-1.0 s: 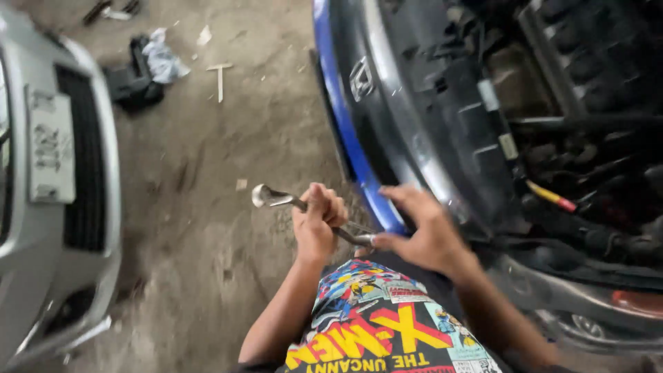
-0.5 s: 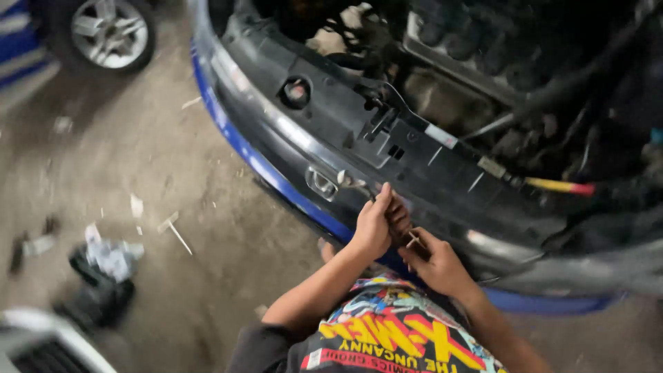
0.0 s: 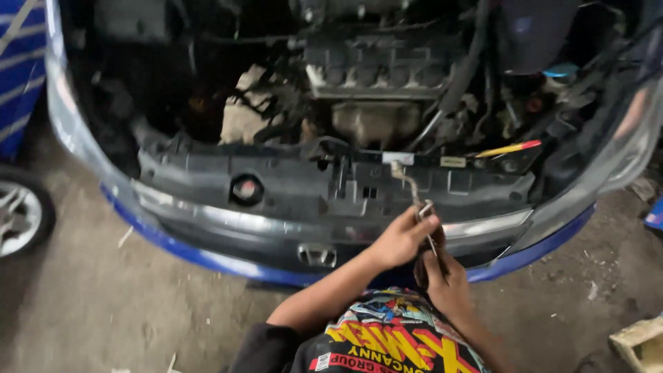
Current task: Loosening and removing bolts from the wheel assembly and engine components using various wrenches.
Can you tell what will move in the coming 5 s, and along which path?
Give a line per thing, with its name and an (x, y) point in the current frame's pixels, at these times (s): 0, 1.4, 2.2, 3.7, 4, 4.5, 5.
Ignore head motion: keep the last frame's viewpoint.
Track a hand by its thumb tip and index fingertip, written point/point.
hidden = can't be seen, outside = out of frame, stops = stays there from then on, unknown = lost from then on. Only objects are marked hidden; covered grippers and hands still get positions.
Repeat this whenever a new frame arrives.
large offset ring wrench: (418, 209) (319, 34) (295, 41) (298, 41) (298, 39) (297, 44) (299, 46)
small offset ring wrench: (432, 243) (405, 38) (373, 66) (364, 74) (364, 76) (361, 75) (364, 81)
left hand: (436, 216)/(436, 231) (321, 39)/(329, 50) (301, 45)/(303, 58) (306, 45)/(310, 54) (308, 40)/(303, 47) (311, 44)/(299, 47) (313, 46)/(306, 51)
right hand: (427, 255)/(428, 257) (402, 47)/(406, 41) (372, 70)/(373, 66) (365, 77)/(365, 80) (363, 76)/(365, 78) (363, 80)/(359, 79) (360, 83)/(358, 82)

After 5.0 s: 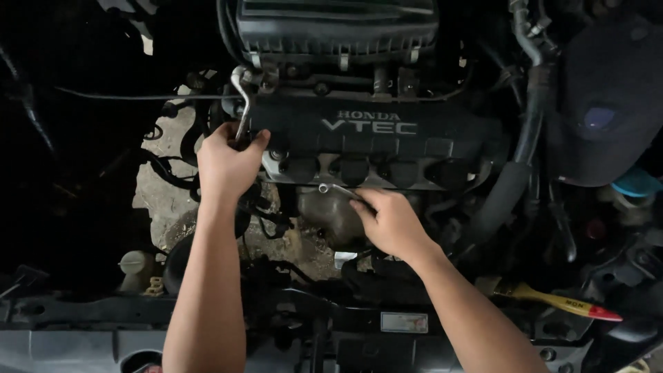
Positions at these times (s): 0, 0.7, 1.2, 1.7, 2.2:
large offset ring wrench: (240, 131) (240, 131) (242, 135) (243, 136) (252, 138)
small offset ring wrench: (354, 197) (360, 191) (356, 191) (363, 184) (388, 169)
right hand: (349, 202)/(344, 194) (353, 195)/(354, 196) (358, 199)/(356, 197) (367, 192)/(361, 181) (392, 170)/(377, 169)

